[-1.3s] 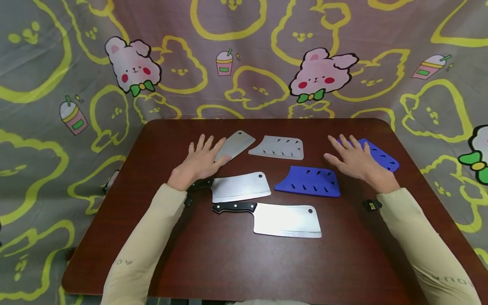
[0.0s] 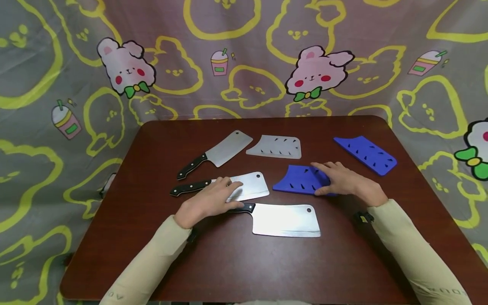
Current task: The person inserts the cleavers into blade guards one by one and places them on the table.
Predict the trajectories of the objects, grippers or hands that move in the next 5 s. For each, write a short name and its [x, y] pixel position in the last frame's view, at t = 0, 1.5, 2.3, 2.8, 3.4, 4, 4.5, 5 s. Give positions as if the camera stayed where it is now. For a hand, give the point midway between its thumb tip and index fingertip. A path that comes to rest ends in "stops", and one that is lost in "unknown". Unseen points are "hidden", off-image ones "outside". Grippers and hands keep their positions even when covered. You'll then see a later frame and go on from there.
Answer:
black-handled steel cleaver: [269, 218] [269, 219] [267, 215] [262, 203] [260, 180] [252, 162] [237, 151] [239, 150]
blue slotted blade guard: [307, 180] [307, 181] [309, 178] [312, 168] [322, 152] [330, 148] [328, 149] [326, 151]
left hand: [242, 196] [242, 212] [240, 203] [234, 190] [231, 173] [226, 164] [215, 156] [215, 154]
right hand: [313, 180] [312, 180] [320, 176] [325, 164] [334, 143] [339, 136] [347, 133] [343, 135]

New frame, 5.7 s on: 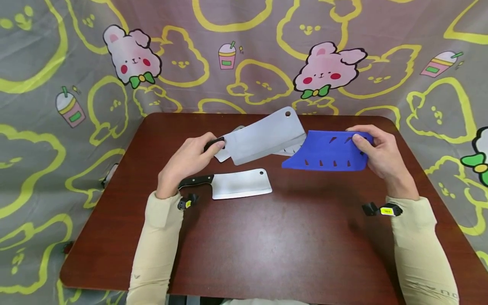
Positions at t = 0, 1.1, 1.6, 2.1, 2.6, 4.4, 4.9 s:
black-handled steel cleaver: [246, 143] [253, 146] [256, 162] [254, 176] [258, 177] [268, 176] [264, 176]
blue slotted blade guard: [332, 151] [342, 151] [348, 153] [340, 166] [326, 169] [304, 179] [299, 180]
left hand: [221, 147] [230, 150] [233, 165] [232, 177] [234, 175] [256, 179] [257, 177]
right hand: [351, 133] [367, 127] [374, 127] [361, 136] [347, 138] [323, 151] [316, 153]

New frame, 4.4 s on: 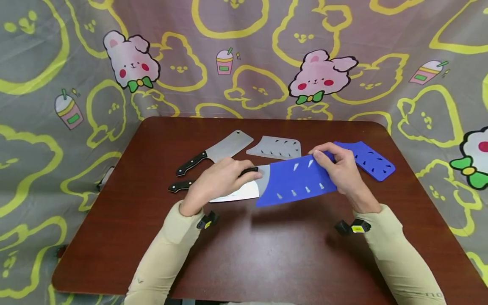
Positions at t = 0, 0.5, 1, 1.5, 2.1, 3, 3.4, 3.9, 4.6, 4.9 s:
black-handled steel cleaver: [264, 178] [260, 178] [265, 180] [269, 189] [295, 215] stops
blue slotted blade guard: [299, 180] [294, 181] [299, 183] [302, 190] [324, 216] stops
left hand: [251, 180] [253, 178] [256, 182] [260, 190] [260, 201] [209, 179] [204, 176] [204, 181] [203, 186] [204, 187]
right hand: [317, 153] [310, 155] [316, 155] [316, 168] [331, 191] [353, 168] [358, 164] [365, 165] [371, 166] [371, 167]

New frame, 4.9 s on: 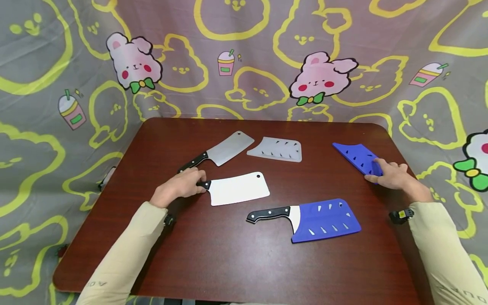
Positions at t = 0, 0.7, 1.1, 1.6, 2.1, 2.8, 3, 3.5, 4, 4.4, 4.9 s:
black-handled steel cleaver: [224, 191] [226, 185] [227, 178] [240, 162] [252, 157] [243, 134] [242, 134] [245, 136] [250, 140] [254, 144] [252, 162]
blue slotted blade guard: [363, 159] [359, 162] [356, 160] [360, 149] [358, 137] [351, 126] [345, 128] [340, 136] [339, 142] [345, 142] [349, 150]
left hand: [204, 187] [207, 181] [210, 178] [225, 167] [237, 160] [225, 142] [224, 142] [226, 142] [227, 146] [231, 152] [226, 166]
right hand: [372, 168] [375, 166] [370, 159] [378, 141] [377, 130] [380, 114] [377, 114] [371, 117] [369, 120] [376, 118] [382, 120]

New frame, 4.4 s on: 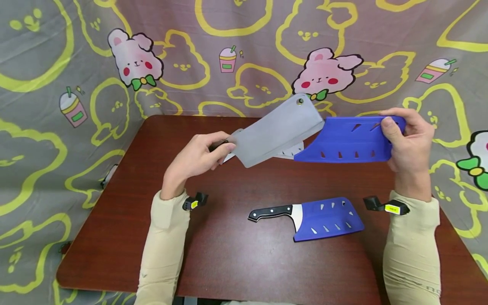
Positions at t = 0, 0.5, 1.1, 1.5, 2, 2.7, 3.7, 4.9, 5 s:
black-handled steel cleaver: [256, 141] [254, 159] [252, 163] [255, 164] [260, 169] [257, 169] [253, 180] [256, 175] [253, 175]
blue slotted blade guard: [353, 140] [358, 144] [342, 149] [343, 150] [350, 154] [348, 152] [331, 166] [293, 173] [291, 173]
left hand: [233, 150] [228, 164] [230, 165] [232, 167] [235, 172] [231, 171] [237, 177] [256, 171] [254, 172]
right hand: [382, 115] [388, 118] [369, 120] [370, 122] [377, 125] [376, 122] [354, 132] [309, 144] [306, 145]

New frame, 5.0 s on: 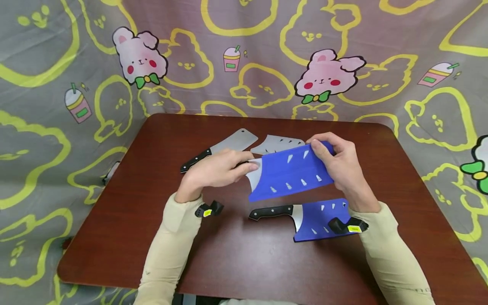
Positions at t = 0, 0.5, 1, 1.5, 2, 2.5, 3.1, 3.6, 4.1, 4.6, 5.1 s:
black-handled steel cleaver: [255, 172] [258, 175] [259, 180] [262, 178] [262, 177] [259, 185] stops
blue slotted blade guard: [293, 171] [296, 173] [292, 182] [290, 181] [289, 180] [286, 189] stops
left hand: [256, 169] [254, 176] [256, 182] [260, 178] [262, 175] [256, 168] [234, 158] [218, 156] [208, 157] [207, 158] [203, 159]
right hand: [309, 143] [312, 144] [308, 162] [305, 163] [301, 162] [304, 160] [303, 155] [300, 151] [295, 149] stops

